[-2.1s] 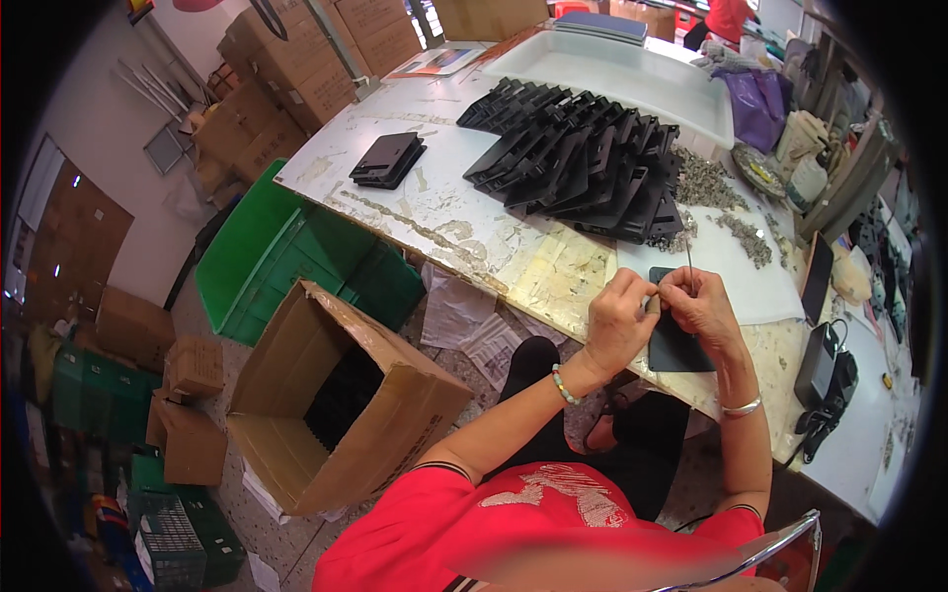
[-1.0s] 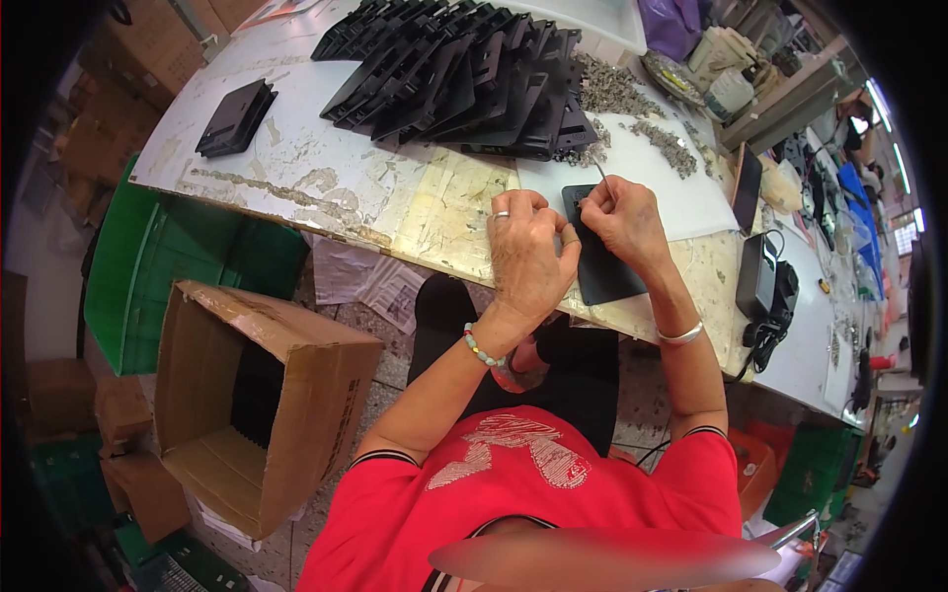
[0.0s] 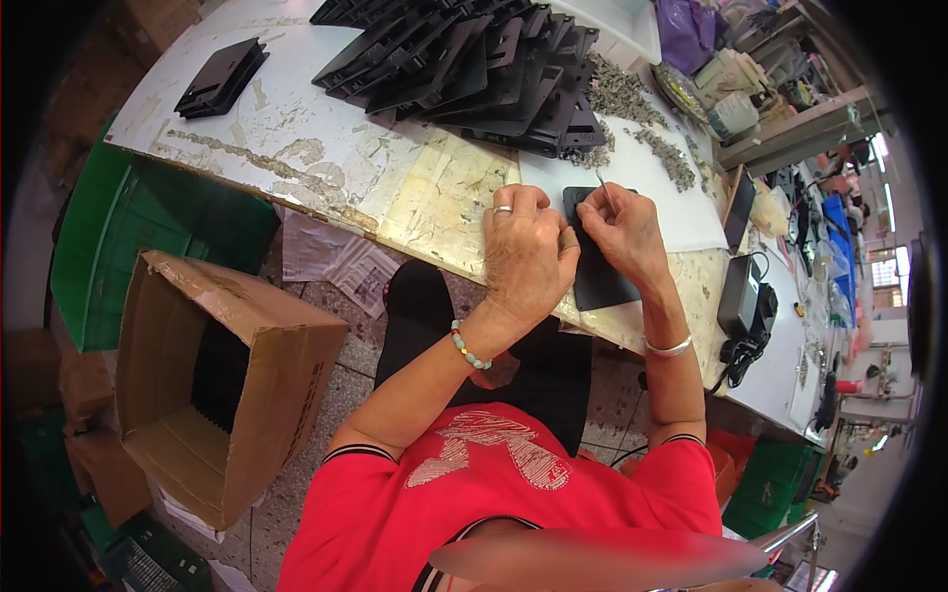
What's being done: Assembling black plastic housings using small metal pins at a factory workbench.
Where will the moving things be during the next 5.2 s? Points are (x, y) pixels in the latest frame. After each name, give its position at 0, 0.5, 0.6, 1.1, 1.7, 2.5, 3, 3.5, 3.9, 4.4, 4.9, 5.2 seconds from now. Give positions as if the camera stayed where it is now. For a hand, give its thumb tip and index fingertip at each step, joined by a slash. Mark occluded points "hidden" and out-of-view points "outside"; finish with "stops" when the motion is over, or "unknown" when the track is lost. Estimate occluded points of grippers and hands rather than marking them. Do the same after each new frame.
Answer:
black plastic housing: (601, 263) (601, 263) (601, 263) (601, 263) (601, 263) (601, 263) (601, 263) (601, 263) (601, 263) (613, 264) (599, 244) (599, 245)
thin metal tool: (604, 188) (618, 183) (617, 180) (595, 180) (552, 173) (541, 172) (534, 173) (537, 178) (542, 170) (605, 144) (622, 172) (620, 173)
left hand: (565, 235)/(558, 234) (566, 236)/(559, 234) (565, 237)/(558, 234) (550, 233)/(550, 227) (529, 222)/(528, 215) (519, 214)/(516, 207) (522, 208)/(512, 205) (527, 215)/(518, 211) (520, 210)/(513, 205) (527, 192)/(520, 183) (544, 191)/(539, 195) (553, 188)/(550, 191)
right hand: (583, 209)/(592, 216) (582, 205)/(589, 212) (583, 204)/(588, 209) (572, 201)/(579, 205) (553, 197)/(559, 198) (546, 196)/(555, 195) (542, 196)/(551, 196) (540, 196)/(551, 199) (550, 189)/(551, 194) (611, 170)/(588, 170) (629, 185)/(615, 182) (630, 190)/(614, 186)

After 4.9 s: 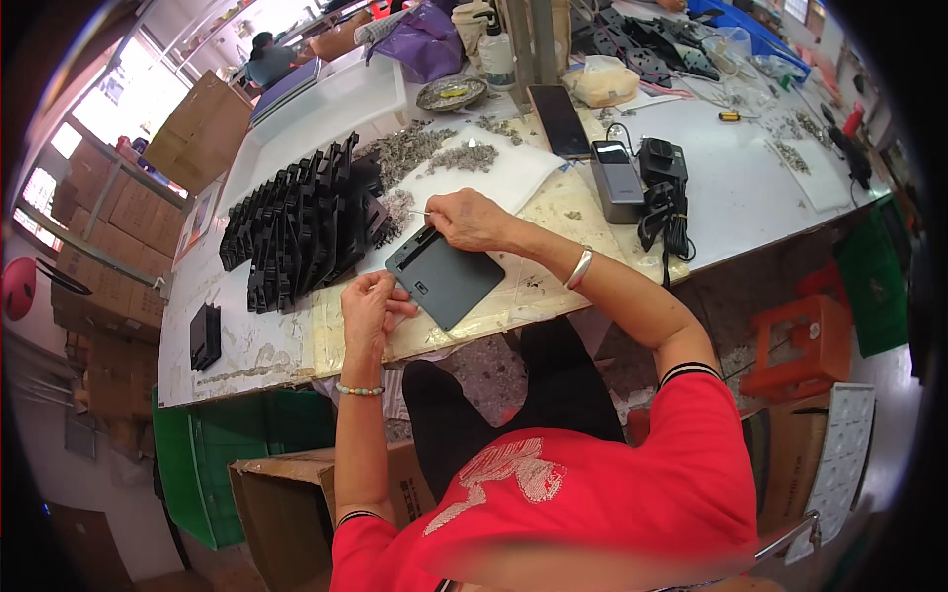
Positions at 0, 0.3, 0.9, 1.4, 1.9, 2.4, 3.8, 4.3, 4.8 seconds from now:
thin metal tool: (422, 213) (423, 215) (424, 224) (422, 225) (424, 227) (428, 226) (427, 245) (418, 250) (413, 256)
right hand: (430, 218)/(430, 221) (436, 219)/(433, 224) (441, 226)/(436, 238) (439, 227)/(435, 237) (440, 229)/(435, 237) (438, 230)/(434, 236) (444, 241)/(451, 243) (437, 242)/(441, 243) (429, 251)/(434, 252)

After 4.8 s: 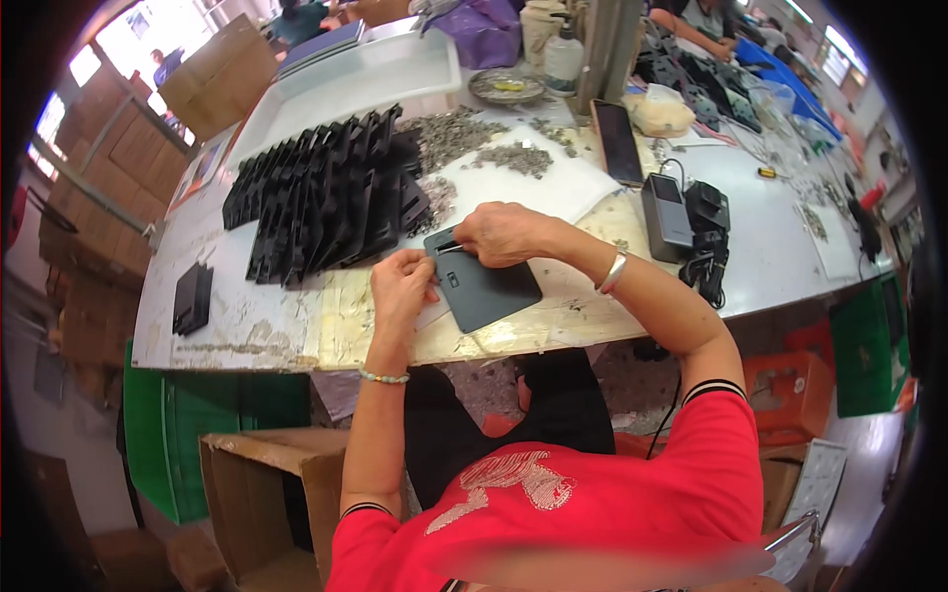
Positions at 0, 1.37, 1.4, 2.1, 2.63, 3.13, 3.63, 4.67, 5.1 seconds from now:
thin metal tool: (452, 249) (450, 249) (450, 249) (461, 244) (493, 138) (487, 145) (505, 159) (508, 163) (494, 178)
right hand: (472, 248)/(475, 249) (487, 246)/(481, 249) (486, 246)/(480, 249) (483, 237)/(491, 234) (499, 155)/(499, 155) (491, 168)/(492, 168) (501, 179)/(502, 178) (502, 191)/(502, 188) (497, 181)/(497, 184)

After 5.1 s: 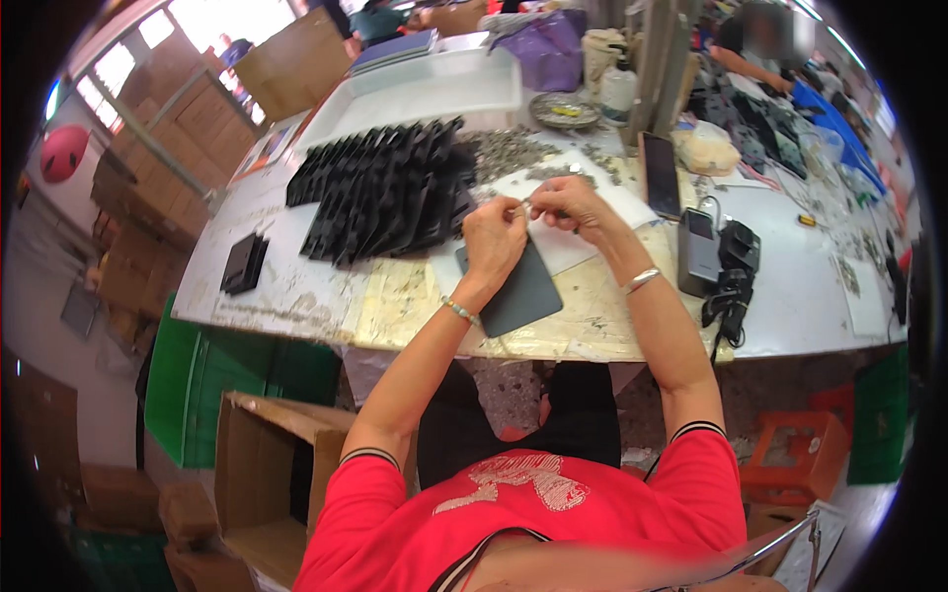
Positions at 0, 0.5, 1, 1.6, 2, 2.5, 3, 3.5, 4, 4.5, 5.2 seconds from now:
thin metal tool: (530, 198) (523, 198) (513, 176) (506, 186) (499, 194) (519, 193) stops
left hand: (517, 209)/(514, 207) (513, 204)/(512, 207) (499, 200)/(501, 201) (506, 204)/(504, 205) (500, 213)/(498, 212) (501, 248)/(500, 242) (508, 249)/(507, 243) (516, 245)/(515, 241) stops
right hand: (532, 201)/(532, 204) (525, 198)/(523, 204) (513, 201)/(512, 203) (515, 201)/(520, 197) (510, 203)/(516, 202) (523, 209)/(527, 219) stops

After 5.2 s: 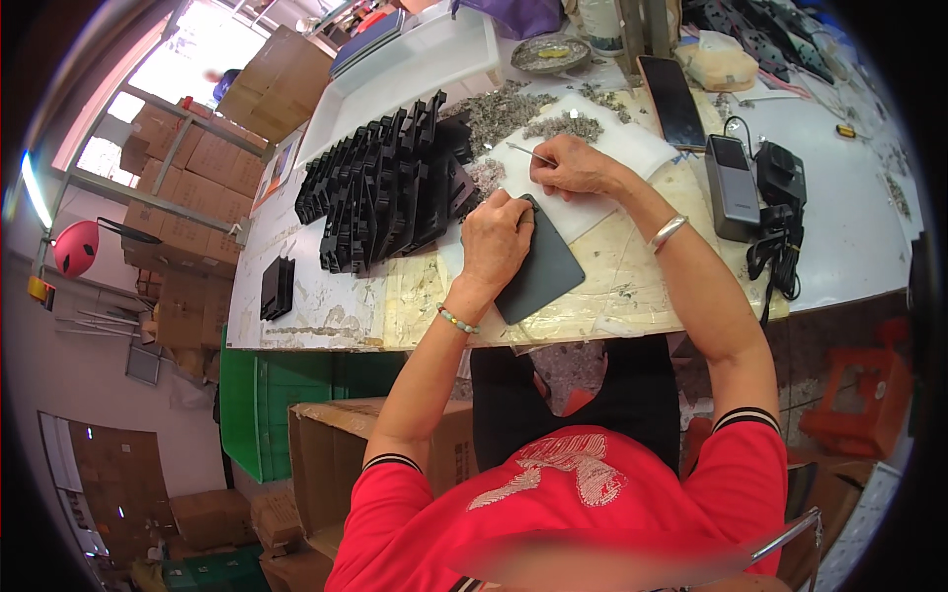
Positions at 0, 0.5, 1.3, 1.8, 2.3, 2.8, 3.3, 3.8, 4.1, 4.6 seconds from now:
black plastic housing: (535, 263) (535, 263) (531, 260) (536, 259) (553, 244) (549, 253) (542, 256) (556, 254) (558, 255) (552, 263)
thin metal tool: (527, 151) (527, 168) (535, 174) (531, 172) (535, 132) (532, 231) (528, 232) (529, 228) (527, 227) (524, 235)
left hand: (529, 211)/(527, 206) (528, 210)/(526, 206) (509, 210)/(509, 201) (514, 206)/(513, 200) (511, 241)/(502, 231) (516, 241)/(509, 230) (517, 239)/(509, 230) (529, 249)/(513, 231) stops
right hand: (537, 177)/(544, 183) (536, 202)/(544, 198) (543, 205)/(548, 202) (538, 193)/(549, 197) (543, 130)/(535, 139) (551, 232)/(541, 229) (545, 234)/(539, 235) (541, 228)/(542, 230) (538, 226)/(541, 230) (537, 234)/(542, 234)

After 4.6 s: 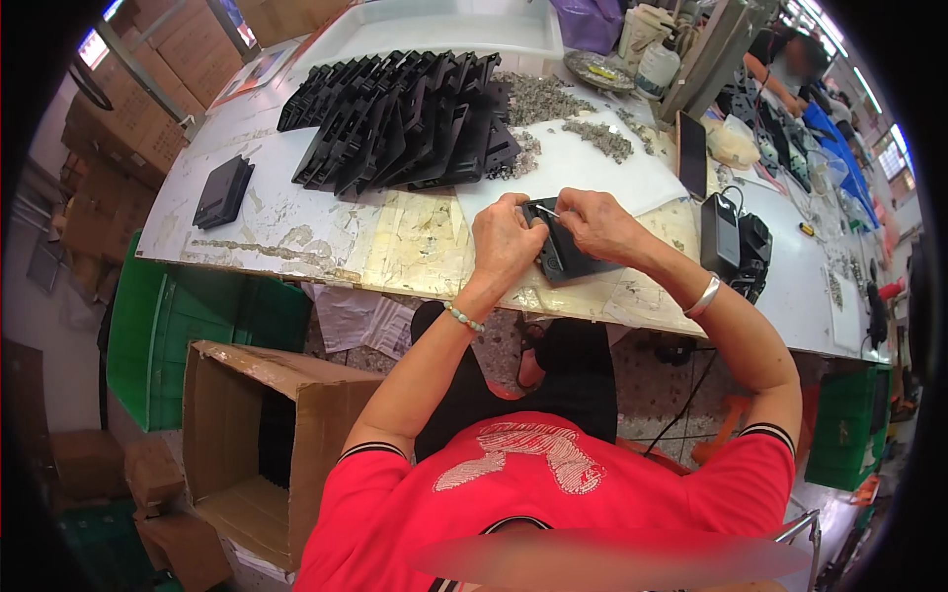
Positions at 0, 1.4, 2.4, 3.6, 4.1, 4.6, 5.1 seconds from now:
black plastic housing: (572, 244) (576, 245) (575, 243) (576, 233) (575, 239) (576, 246) (584, 223)
thin metal tool: (547, 212) (542, 211) (549, 207) (607, 169) (619, 184) (634, 196) (651, 211)
right hand: (564, 214)/(562, 217) (557, 215)/(556, 229) (564, 211)/(562, 226) (594, 187)/(606, 188) (612, 202)/(613, 214) (624, 215)/(621, 224) (639, 218)/(632, 229)

